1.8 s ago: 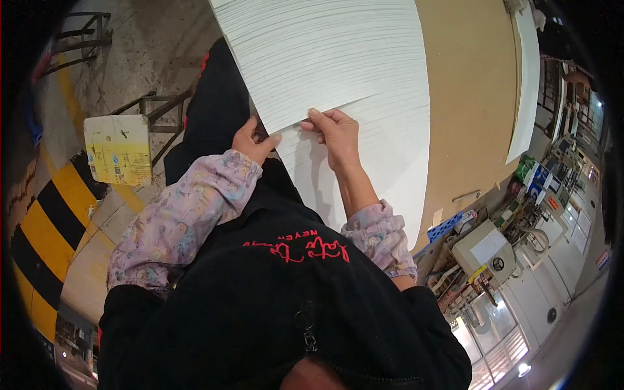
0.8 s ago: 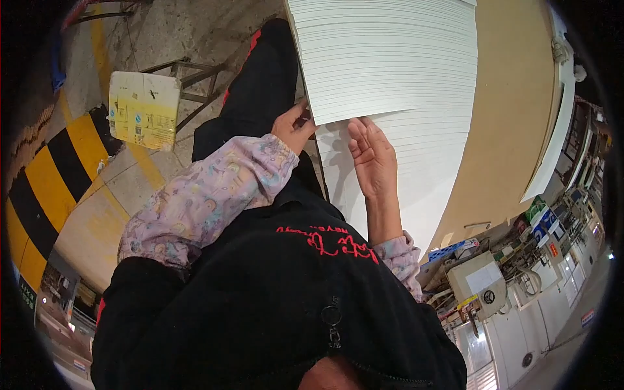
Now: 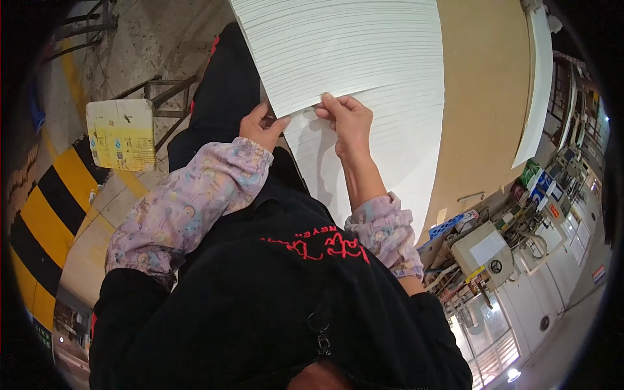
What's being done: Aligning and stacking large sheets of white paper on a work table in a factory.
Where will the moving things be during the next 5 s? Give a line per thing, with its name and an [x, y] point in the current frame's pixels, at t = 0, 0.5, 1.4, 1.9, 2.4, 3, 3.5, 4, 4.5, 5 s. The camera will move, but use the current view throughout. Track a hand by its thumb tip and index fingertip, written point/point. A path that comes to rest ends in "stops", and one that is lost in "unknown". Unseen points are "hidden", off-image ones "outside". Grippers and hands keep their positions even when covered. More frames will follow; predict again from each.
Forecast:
fanned stack of large white paper sheets: [346, 51] [344, 44] [343, 40] [345, 37] [347, 30] [362, 25] [366, 40] [374, 42] [373, 32] [370, 23]
left hand: [287, 121]/[280, 99] [290, 116]/[285, 96] [284, 99]/[281, 92] [289, 101]/[279, 93] [292, 100]/[283, 99] [294, 100]/[289, 97] [306, 120]/[291, 118] [308, 119]/[298, 114] [304, 112]/[297, 106] [312, 114]/[301, 109]
right hand: [327, 96]/[327, 103] [327, 91]/[328, 99] [327, 107]/[317, 103] [320, 90]/[319, 93] [323, 93]/[321, 97] [335, 115]/[326, 114] [334, 109]/[335, 115] [343, 110]/[339, 120] [355, 108]/[347, 106] [342, 97]/[341, 103]

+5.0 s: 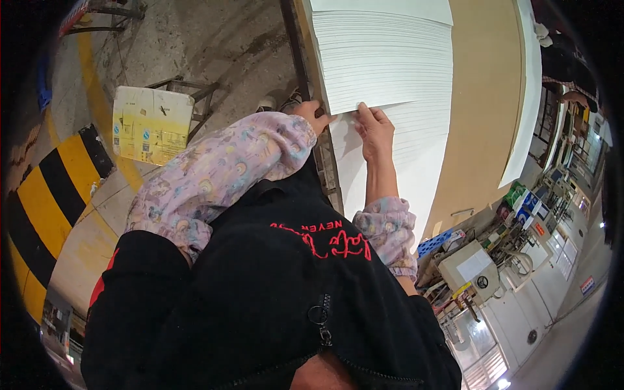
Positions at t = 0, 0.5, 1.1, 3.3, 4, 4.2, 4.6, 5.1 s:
fanned stack of large white paper sheets: [385, 54] [386, 57] [384, 59] [380, 54] [376, 54] [376, 55] [374, 53] [372, 48]
left hand: [335, 117]/[325, 113] [330, 121]/[323, 115] [326, 110]/[324, 107] [325, 111]/[314, 96] [326, 115]/[320, 94] [324, 113]/[319, 93] [322, 106]/[315, 99] [315, 106]/[309, 102]
right hand: [361, 105]/[360, 109] [361, 106]/[359, 109] [359, 119]/[355, 115] [381, 97]/[377, 102] [440, 90]/[441, 93] [441, 89]/[441, 91] [437, 87]/[437, 89] [434, 85]/[434, 86]

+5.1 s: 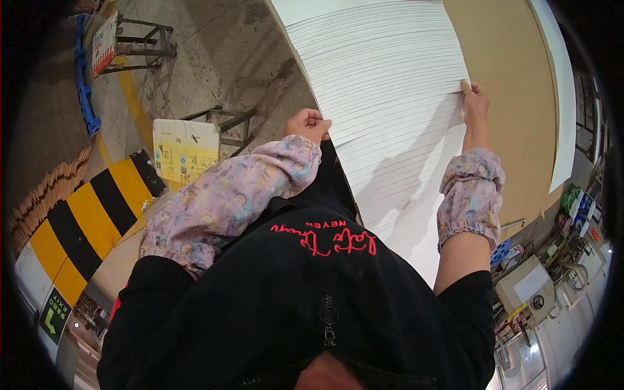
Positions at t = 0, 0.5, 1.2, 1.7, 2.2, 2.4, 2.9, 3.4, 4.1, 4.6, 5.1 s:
fanned stack of large white paper sheets: [380, 51] [380, 51] [382, 56] [383, 57] [385, 45] [384, 44] [367, 22] outside outside outside outside
left hand: [330, 123]/[323, 119] [333, 120]/[327, 119] [331, 123]/[326, 123] [331, 123]/[327, 123] [335, 119]/[328, 120] [336, 122]/[330, 121] [324, 110]/[320, 108] [328, 107]/[321, 108] [328, 94]/[326, 92] [308, 50]/[326, 53] [286, 37]/[303, 46]
right hand: [461, 80]/[462, 82] [463, 86]/[464, 86] [461, 85]/[463, 88] [464, 87]/[465, 89] [466, 86]/[471, 83] [465, 85]/[470, 83] [458, 77]/[462, 73] [448, 78]/[451, 73] [398, 105]/[382, 112] [459, 73]/[442, 68] [466, 69]/[449, 67]

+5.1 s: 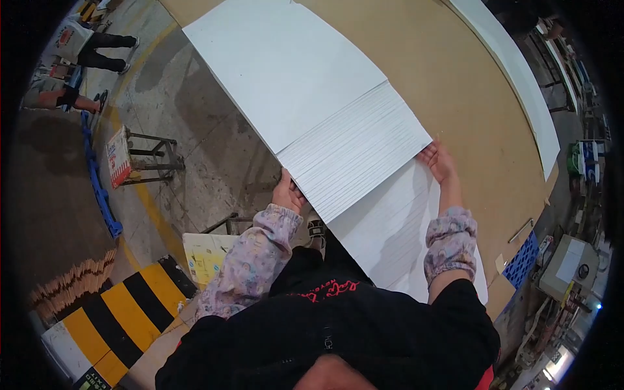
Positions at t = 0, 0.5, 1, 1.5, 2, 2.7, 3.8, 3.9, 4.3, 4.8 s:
fanned stack of large white paper sheets: [324, 112] [335, 118] [335, 130] [343, 133] [345, 142] [339, 121] [320, 98] [327, 102] [320, 129] [334, 138]
left hand: [283, 169]/[298, 169] [268, 151]/[283, 154] [270, 151]/[284, 155] [281, 157]/[289, 163] [281, 154]/[290, 160] [275, 151]/[281, 160] [275, 143]/[281, 157] [271, 148]/[277, 161] [256, 139]/[263, 151] [258, 139]/[264, 154]
right hand: [437, 136]/[422, 139] [413, 93]/[413, 105] [393, 72]/[396, 83] [399, 74]/[401, 85] [396, 82]/[401, 91] [390, 74]/[398, 85] [391, 79]/[403, 90] [389, 80]/[404, 85] [374, 74]/[393, 85] [381, 70]/[398, 82]

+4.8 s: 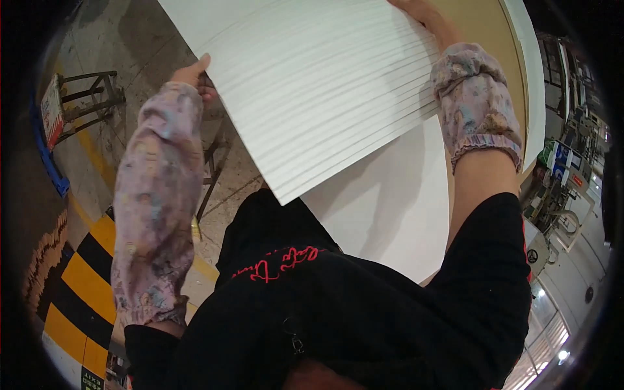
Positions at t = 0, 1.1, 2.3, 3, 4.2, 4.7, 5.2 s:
fanned stack of large white paper sheets: [312, 58] [300, 41] [323, 79] [329, 86] [323, 79] [326, 76] [324, 67]
left hand: [207, 56]/[214, 76] [204, 52]/[209, 70] [235, 103]/[230, 105] [238, 93]/[229, 92] [282, 150]/[270, 148] [289, 153]/[278, 149] [298, 163]/[281, 149]
right hand: outside/[404, 13] outside/[401, 11] [413, 56]/[412, 54] [417, 57]/[417, 58] [415, 68]/[414, 67] [419, 70]/[418, 70] [419, 101]/[430, 95]

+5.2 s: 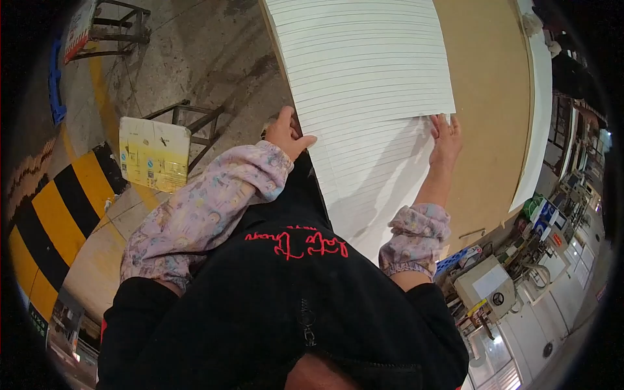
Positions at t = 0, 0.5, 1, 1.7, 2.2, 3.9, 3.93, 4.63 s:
left hand: [313, 138]/[299, 120] [313, 136]/[302, 119] [310, 134]/[305, 120] [313, 136]/[309, 122] [316, 125]/[310, 116] [307, 122]/[301, 125] [307, 121]/[301, 125] [306, 108]/[299, 115]
right hand: [440, 116]/[450, 115] [400, 118]/[401, 121] [395, 123]/[393, 120] [383, 108]/[383, 117] [384, 110]/[383, 118] [349, 101]/[347, 108] [349, 100]/[347, 107] [359, 99]/[353, 97]

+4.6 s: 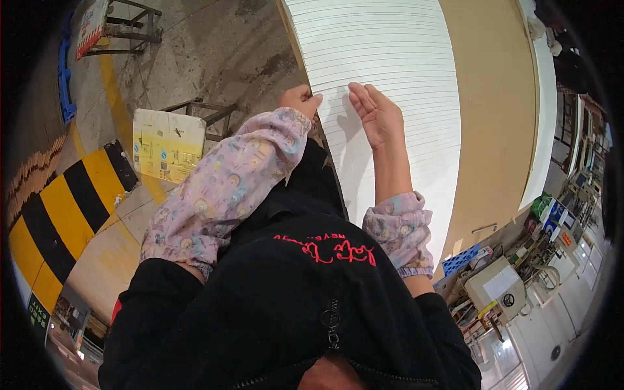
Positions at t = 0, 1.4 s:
fanned stack of large white paper sheets: [372, 44] [369, 10]
left hand: [321, 98]/[314, 104] [311, 76]/[303, 81]
right hand: [372, 86]/[366, 86] [427, 70]/[428, 69]

